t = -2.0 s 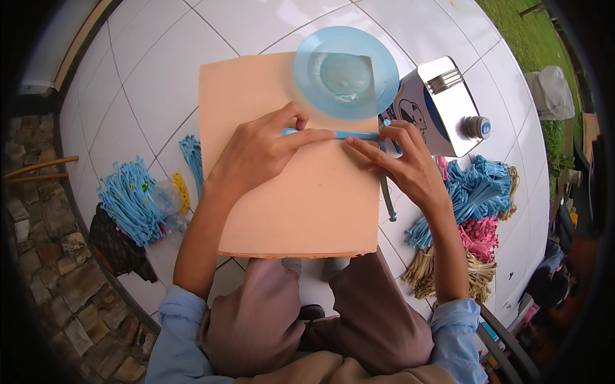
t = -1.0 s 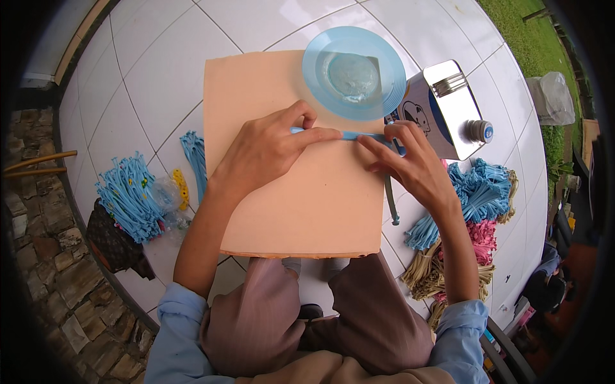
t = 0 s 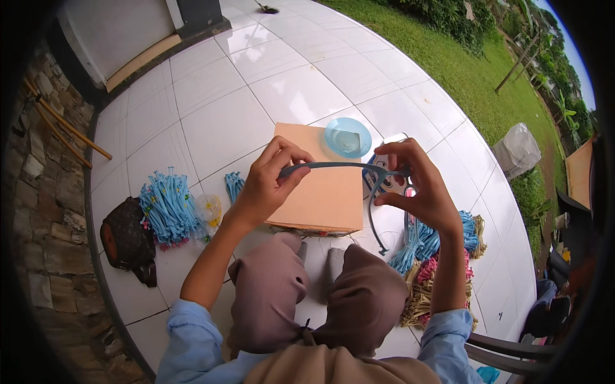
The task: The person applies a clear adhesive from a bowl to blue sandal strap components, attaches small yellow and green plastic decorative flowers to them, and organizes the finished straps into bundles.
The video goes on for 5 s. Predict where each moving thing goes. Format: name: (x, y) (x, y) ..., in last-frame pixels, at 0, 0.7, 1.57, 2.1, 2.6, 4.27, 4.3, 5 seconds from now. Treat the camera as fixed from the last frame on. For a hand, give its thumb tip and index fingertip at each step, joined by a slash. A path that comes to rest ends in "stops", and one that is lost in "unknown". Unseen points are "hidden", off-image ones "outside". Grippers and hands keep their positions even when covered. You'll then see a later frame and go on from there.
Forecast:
blue sandal strap: (354, 165) (237, 192) hidden hidden hidden hidden hidden hidden
clear bag of yellow flowers: (209, 210) (209, 210) (214, 205) (244, 165) (315, 187) (310, 191) (311, 191) (304, 183)
left hand: (311, 174)/(312, 164) (241, 195)/(241, 192) (210, 214)/(203, 200) (234, 165)/(223, 145) (309, 179)/(296, 158) (303, 184)/(304, 165) (302, 185)/(303, 165) (301, 182)/(295, 156)
right hand: (375, 200)/(380, 152) (236, 185)/(250, 167) (220, 207)/(223, 187) (261, 154)/(258, 111) (329, 170)/(321, 136) (318, 187)/(320, 169) (317, 186)/(320, 169) (310, 180)/(307, 163)

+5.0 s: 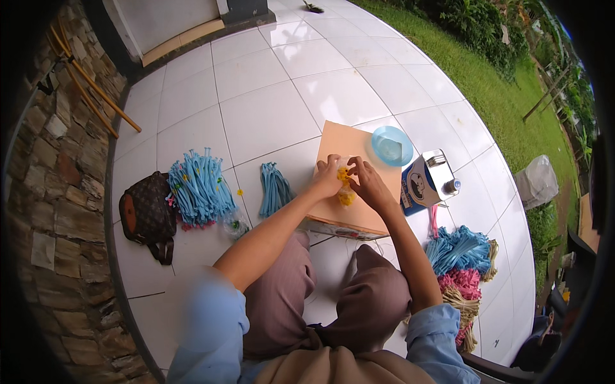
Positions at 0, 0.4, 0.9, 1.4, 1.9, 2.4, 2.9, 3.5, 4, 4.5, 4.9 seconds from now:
clear bag of yellow flowers: (344, 182) (346, 184) (346, 182) (346, 176) (346, 168) stops
yellow plastic flower: hidden hidden hidden (396, 165) (410, 173) (403, 176) (398, 197) (380, 209) stops
yellow plastic flower: hidden hidden hidden (381, 164) (402, 173) (394, 175) (382, 176) (390, 183) (383, 196) (378, 199) (377, 203)
left hand: (340, 182)/(337, 156) (341, 187)/(340, 159) (339, 182)/(333, 158) (385, 169)/(386, 160) (397, 178)/(397, 169) (391, 182)/(389, 174) (375, 176)/(371, 171) (386, 184)/(383, 183) (379, 197)/(377, 196) (378, 194)/(375, 193) (377, 204)/(377, 198)
right hand: (352, 180)/(351, 164) (351, 180)/(352, 167) (350, 172)/(360, 158) (395, 165)/(420, 159) (406, 183)/(433, 175) (398, 188)/(430, 176) (400, 198)/(406, 181) (388, 187)/(405, 175) (386, 199)/(400, 184) (394, 201)/(407, 183) (386, 190)/(398, 174)

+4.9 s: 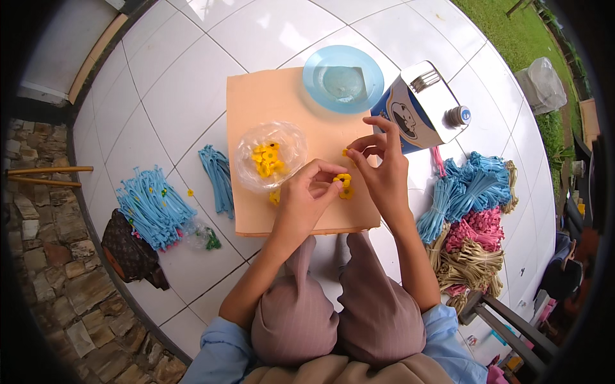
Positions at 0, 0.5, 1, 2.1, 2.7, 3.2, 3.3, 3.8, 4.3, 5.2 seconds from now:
clear bag of yellow flowers: (270, 157) (270, 157) (270, 157) (150, 183) (188, 183) stops
clear bag of green flowers: (204, 236) (204, 236) (204, 236) (204, 236) (204, 236) (197, 221) (175, 214) (285, 159) (285, 155) (252, 147)
yellow plastic flower: (344, 180) (350, 176) (360, 172) stops
green plastic flower: hidden hidden hidden hidden hidden hidden hidden hidden (272, 158) (296, 170)
left hand: (341, 182)/(341, 170) (340, 178)/(336, 169) (339, 183)/(346, 174) (163, 192)/(135, 182) (180, 213)/(173, 204) (207, 227)/(193, 226) (188, 221)/(170, 218) (296, 149)/(280, 128) (284, 151)/(281, 133) (298, 168)/(296, 154)
right hand: (352, 153)/(365, 123) (355, 179)/(367, 146) (369, 170)/(379, 150) (165, 189)/(145, 160) (205, 193)/(201, 167) (212, 220)/(200, 192) (194, 212)/(180, 180) (311, 156)/(314, 101) (301, 161)/(291, 129) (310, 169)/(338, 118)

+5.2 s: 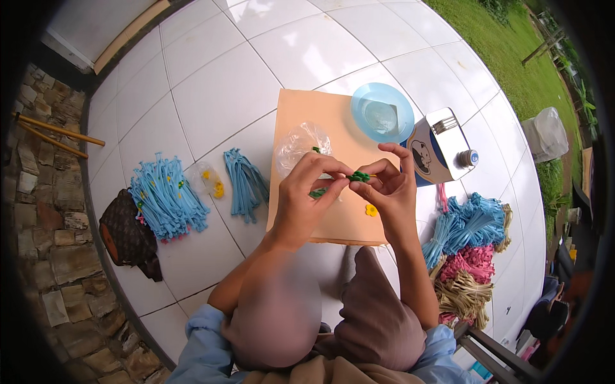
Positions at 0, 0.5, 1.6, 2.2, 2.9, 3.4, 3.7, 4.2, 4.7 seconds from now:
clear bag of green flowers: (305, 154) (305, 154) (305, 154) (305, 154) (312, 163) (314, 162) (318, 146) stops
green plastic flower: (361, 177) (380, 178) (362, 183) (355, 181) stops
green plastic flower: hidden hidden hidden hidden hidden (316, 153) (365, 139) (361, 174) (364, 181)
left hand: (343, 180)/(345, 168) (348, 182)/(348, 176) (346, 171)/(349, 166) (288, 141)/(276, 119) (306, 156)/(299, 141) (292, 155)/(289, 131) (304, 155)/(288, 116) (353, 186)/(352, 168) (358, 196)/(353, 177)
right hand: (354, 183)/(381, 145) (382, 180)/(397, 163) (369, 185)/(383, 161) (338, 158)/(344, 133) (328, 163)/(320, 138) (332, 157)/(348, 147) (373, 147)/(399, 140) (362, 176)/(391, 153) (366, 188)/(390, 162)

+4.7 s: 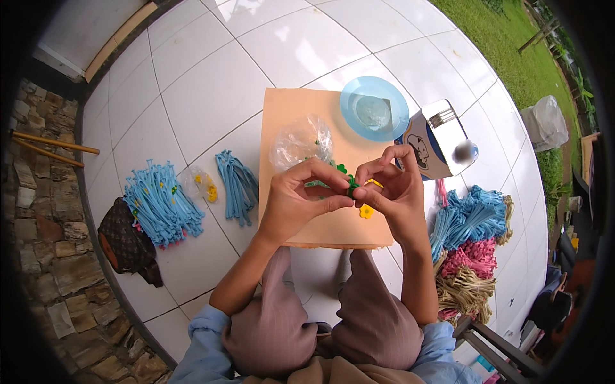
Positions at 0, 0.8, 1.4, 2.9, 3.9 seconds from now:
clear bag of green flowers: (304, 150) (309, 157) (302, 144) (213, 215) (164, 242)
green plastic flower: (353, 186) (346, 166) (372, 163) (351, 168) (351, 168)
left hand: (348, 201)/(342, 180) (289, 147)/(294, 141) (346, 167)/(348, 160) (215, 226)/(199, 214) (287, 153)/(283, 129)
right hand: (355, 193)/(381, 163) (351, 168)/(371, 160) (378, 163)/(398, 157) (231, 216)/(226, 197) (334, 119)/(331, 93)

